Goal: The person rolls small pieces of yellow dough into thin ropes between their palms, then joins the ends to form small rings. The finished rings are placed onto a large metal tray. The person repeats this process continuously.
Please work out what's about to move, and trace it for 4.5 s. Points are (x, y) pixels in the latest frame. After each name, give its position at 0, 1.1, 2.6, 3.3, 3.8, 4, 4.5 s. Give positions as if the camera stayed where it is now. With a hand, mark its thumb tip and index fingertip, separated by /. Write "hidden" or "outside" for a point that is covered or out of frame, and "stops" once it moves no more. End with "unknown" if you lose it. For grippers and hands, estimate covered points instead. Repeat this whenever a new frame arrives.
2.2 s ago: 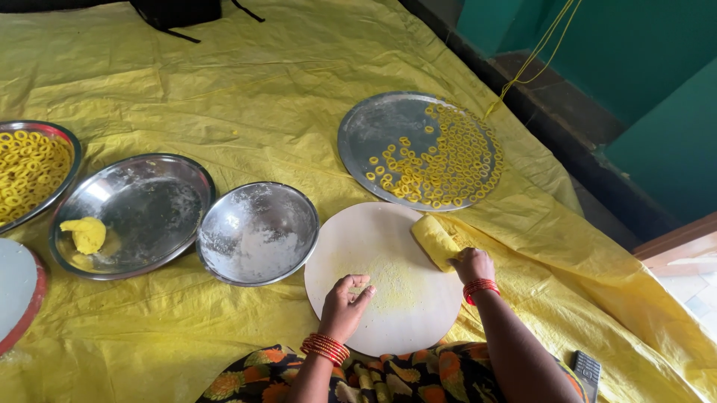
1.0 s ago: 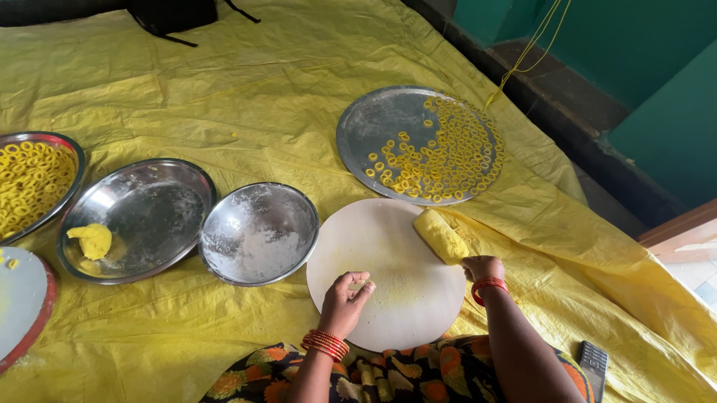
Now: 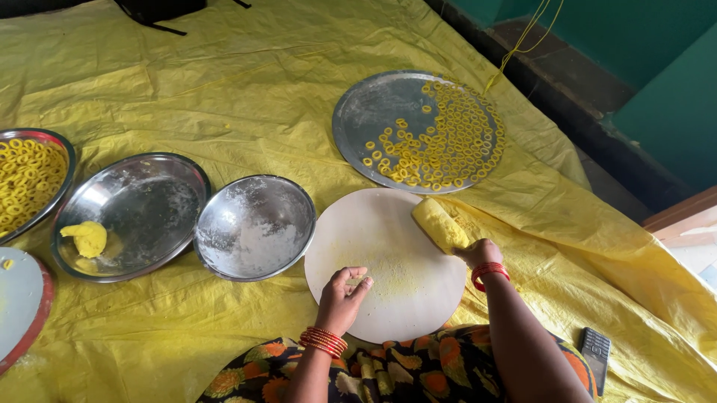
small piece of yellow dough: hidden (330, 295) (377, 270) (359, 279) (347, 285) (336, 287) (336, 284)
left hand: (370, 279)/(365, 272) (290, 269)/(325, 241) (334, 254)/(362, 216) (303, 257)/(344, 227) (306, 255)/(347, 227) (288, 258)/(327, 224) (288, 258)/(336, 223)
right hand: (451, 250)/(468, 263) (367, 324)/(334, 301) (377, 297)/(388, 238) (344, 340)/(353, 263) (353, 329)/(355, 263) (348, 352)/(344, 282) (347, 349)/(344, 278)

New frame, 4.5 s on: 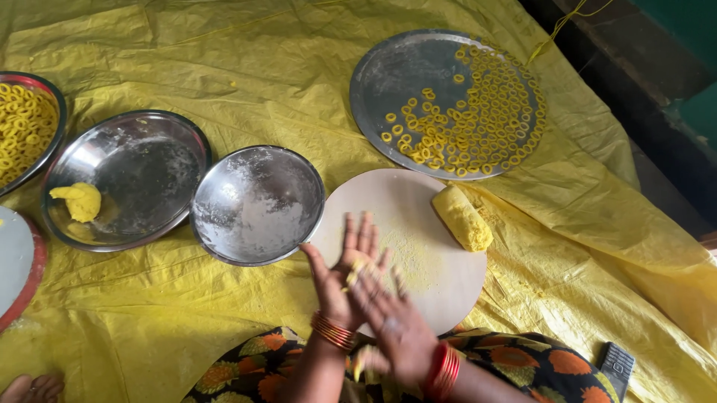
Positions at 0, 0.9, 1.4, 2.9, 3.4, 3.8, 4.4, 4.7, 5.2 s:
small piece of yellow dough: (350, 281) (366, 278) (369, 278) (366, 266) (373, 258) (397, 253) (360, 273) (349, 271) (342, 273)
left hand: (298, 247)/(352, 209) (301, 244)/(359, 207) (306, 244)/(362, 209) (365, 245)/(375, 239) (348, 239)/(379, 235) (348, 248)/(391, 235) (318, 251)/(355, 214) (304, 249)/(355, 220) (297, 251)/(355, 218)
right hand: (358, 359)/(358, 275) (401, 281)/(398, 269) (391, 288)/(394, 273) (501, 225)/(495, 213) (467, 223)/(472, 209) (398, 261)/(400, 247) (362, 324)/(371, 255) (360, 345)/(354, 267) (361, 344)/(354, 273)

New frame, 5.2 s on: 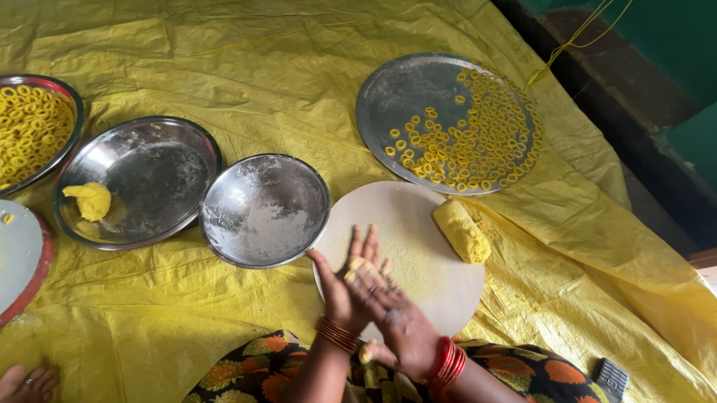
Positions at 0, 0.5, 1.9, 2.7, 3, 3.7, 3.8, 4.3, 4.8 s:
small piece of yellow dough: (350, 276) (343, 284) (341, 293) (351, 287) (355, 285) (341, 280) stops
left hand: (306, 254)/(362, 225) (287, 254)/(333, 209) (285, 254)/(329, 210) (298, 244)/(337, 206) (317, 250)/(358, 215) (287, 251)/(335, 205) (294, 252)/(343, 207) (291, 252)/(340, 207) (283, 250)/(328, 207)
right hand: (369, 345)/(361, 276) (365, 370)/(364, 284) (378, 366)/(370, 282) (363, 393)/(354, 308) (358, 357)/(359, 279) (370, 374)/(369, 290) (363, 363)/(365, 289) (364, 363)/(363, 286) (407, 321)/(416, 249)

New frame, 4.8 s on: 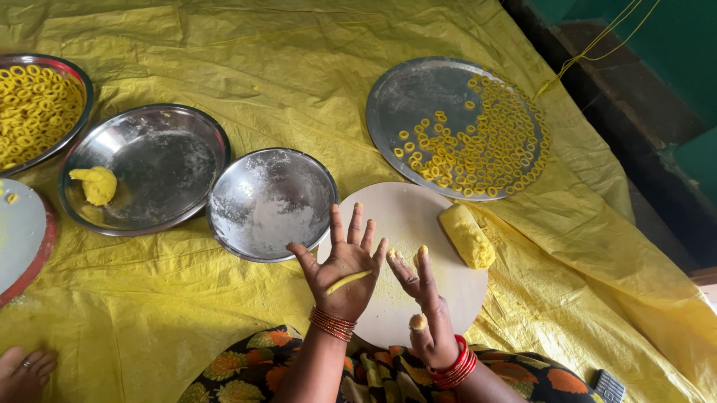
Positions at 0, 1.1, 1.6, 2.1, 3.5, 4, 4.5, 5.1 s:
small piece of yellow dough: (348, 280) (359, 280) (362, 280) (342, 286) (352, 290) (353, 287) (382, 270) (390, 267)
left hand: (289, 245)/(335, 205) (314, 249)/(365, 214) (313, 246)/(364, 213) (301, 245)/(349, 205) (317, 244)/(366, 208) (325, 242)/(366, 211) (311, 242)/(360, 210) (367, 244)/(404, 236)
right hand: (414, 320)/(423, 250) (370, 333)/(380, 261) (399, 322)/(407, 250) (365, 374)/(363, 293) (363, 367)/(368, 282) (367, 359)/(371, 279) (395, 313)/(411, 259) (415, 273)/(427, 234)

